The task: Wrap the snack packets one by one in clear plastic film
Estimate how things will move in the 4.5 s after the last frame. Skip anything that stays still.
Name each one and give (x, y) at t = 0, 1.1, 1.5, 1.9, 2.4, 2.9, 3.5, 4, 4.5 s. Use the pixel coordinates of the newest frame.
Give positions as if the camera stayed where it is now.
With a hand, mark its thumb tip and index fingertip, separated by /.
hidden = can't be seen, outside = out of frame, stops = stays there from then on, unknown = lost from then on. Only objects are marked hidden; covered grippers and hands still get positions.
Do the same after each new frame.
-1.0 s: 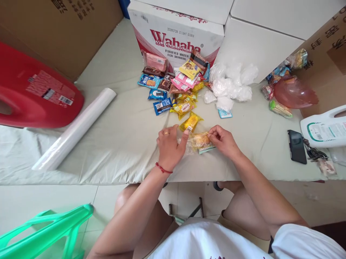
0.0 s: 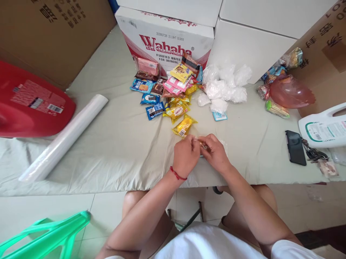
film-wrapped green and yellow snack bundle: (203, 146) (204, 146) (206, 145) (208, 140) (212, 138) (207, 139) (270, 131) (256, 101) hidden
left hand: (193, 141)/(196, 143) (204, 148)/(197, 140) (203, 151)/(200, 140) (206, 153)/(215, 152) (195, 133)/(199, 136) (206, 139)/(206, 133) (207, 148)/(208, 144) (211, 153)/(212, 151) (208, 152)/(209, 151)
right hand: (199, 147)/(195, 141) (222, 146)/(221, 147) (214, 146)/(216, 144) (216, 146)/(208, 141) (215, 144)/(212, 135) (208, 145)/(206, 134) (270, 127)/(274, 130) (257, 101)/(257, 104) unknown

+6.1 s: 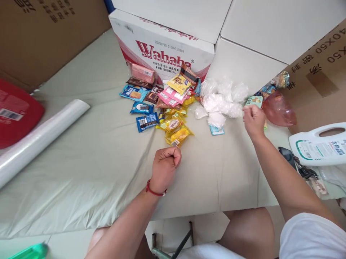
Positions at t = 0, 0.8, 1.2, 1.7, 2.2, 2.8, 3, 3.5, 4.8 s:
clear plastic film sheet: hidden (190, 148) (197, 150) (208, 154) (209, 156) (214, 159) (209, 157) (213, 155) (204, 149)
left hand: (176, 164)/(175, 167) (191, 150)/(189, 156) (184, 145)/(182, 149) (196, 147)/(193, 151) (210, 157)/(206, 164) (204, 148)/(199, 158) (199, 143)/(194, 152) (203, 149)/(207, 153) (181, 144)/(183, 127)
right hand: (238, 109)/(235, 112) (192, 158)/(195, 158) (214, 151)/(216, 153) (219, 148)/(218, 145) (221, 147)/(220, 143) (224, 147)/(224, 151) (224, 147)/(226, 151) (225, 151)/(225, 154) (204, 169)/(203, 158)

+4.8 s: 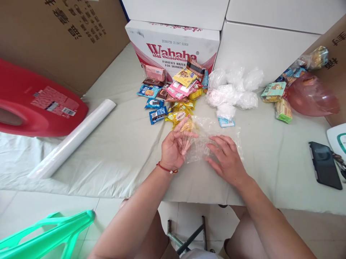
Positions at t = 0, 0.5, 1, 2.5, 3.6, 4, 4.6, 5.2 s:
clear plastic film sheet: (208, 138) (212, 152) (209, 147) (210, 166) (204, 175) (203, 184) (205, 190) (199, 189)
left hand: (184, 132)/(189, 118) (194, 127)/(188, 119) unknown
right hand: (209, 159)/(207, 147) (220, 167)/(219, 171) (204, 158)/(200, 158) (242, 159)/(238, 141) (192, 212)/(185, 210) (179, 237)/(174, 232) (174, 177)/(173, 160) (207, 154)/(203, 146)

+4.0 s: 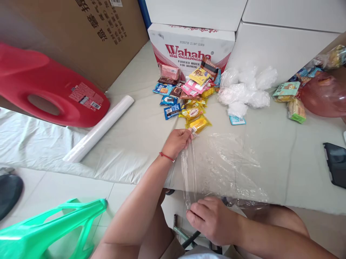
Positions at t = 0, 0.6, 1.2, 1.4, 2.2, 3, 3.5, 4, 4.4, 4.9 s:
clear plastic film sheet: (222, 169) (224, 175) (219, 174) (222, 174) (215, 160) stops
light blue snack packet: (237, 119) (237, 119) (237, 119) (237, 119) (233, 112) (267, 128) (215, 150) (210, 145) stops
yellow snack packet: (198, 125) (198, 125) (198, 125) (198, 125) (198, 125) (198, 125) (198, 125) (197, 115) (229, 113) (211, 147)
left hand: (193, 128)/(193, 140) (193, 132)/(188, 130) (198, 141)/(201, 142) (203, 146)/(205, 144) (209, 152)/(210, 141) (206, 145)/(212, 137) (200, 143)/(209, 131) (202, 142)/(211, 134) (203, 133)/(206, 126) (202, 130)/(203, 125)
right hand: (193, 222)/(187, 218) (186, 169)/(186, 154) (218, 149)/(214, 142) (227, 144)/(225, 135) (232, 116)/(242, 111) (260, 132)/(267, 138) (221, 147)/(221, 144) (207, 118)/(197, 111) (228, 120)/(230, 113) (212, 155)/(208, 140)

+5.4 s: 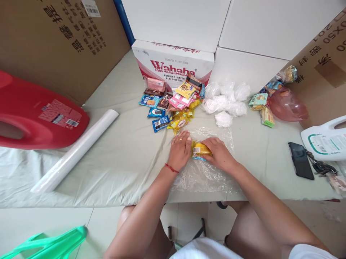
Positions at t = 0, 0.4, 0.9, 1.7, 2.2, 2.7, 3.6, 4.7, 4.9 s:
clear plastic film sheet: (205, 168) (205, 168) (205, 168) (210, 163) (208, 167) (203, 168) (206, 169) (204, 147) (199, 148)
light blue snack packet: (198, 158) (197, 158) (198, 155) (206, 156) (200, 155) (195, 154) (209, 156) (204, 151) (198, 152)
yellow snack packet: (201, 150) (203, 150) (202, 148) (206, 149) (202, 149) (203, 151) (208, 145) (202, 146) (198, 147)
left hand: (190, 139)/(191, 133) (192, 140)/(192, 134) (187, 136)/(190, 132) (203, 160)/(210, 154) (202, 158)/(209, 154) (188, 146)/(180, 130) (204, 150)/(207, 149) (192, 150)/(202, 151) (202, 159)/(199, 142)
right hand: (202, 155)/(200, 145) (205, 156)/(201, 145) (202, 157)/(199, 141) (202, 132)/(200, 126) (207, 147)/(206, 149) (210, 157)/(200, 155) (211, 153)/(202, 151) (205, 136)/(203, 135) (206, 135)/(204, 138)

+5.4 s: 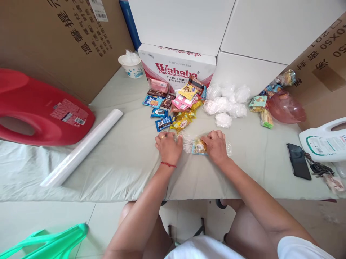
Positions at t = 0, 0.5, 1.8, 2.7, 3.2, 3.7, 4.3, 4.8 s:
clear plastic film sheet: (195, 145) (195, 145) (212, 147) (202, 143) (202, 146) (251, 137) hidden hidden
light blue snack packet: (197, 147) (198, 150) hidden (202, 145) (203, 147) (251, 137) hidden hidden
yellow snack packet: (199, 146) (198, 146) (208, 148) (201, 136) (200, 137) (251, 129) hidden hidden
left hand: (180, 136)/(177, 137) (182, 138)/(182, 141) (208, 149)/(200, 146) (211, 162)/(214, 152) (205, 140)/(198, 138) (205, 146)/(203, 145) (204, 150)/(205, 152) (204, 150)/(205, 152)
right hand: (206, 139)/(201, 140) (205, 145)/(199, 144) (224, 144)/(225, 144) (212, 150)/(203, 145) (206, 151)/(203, 145) (252, 139)/(252, 140) unknown

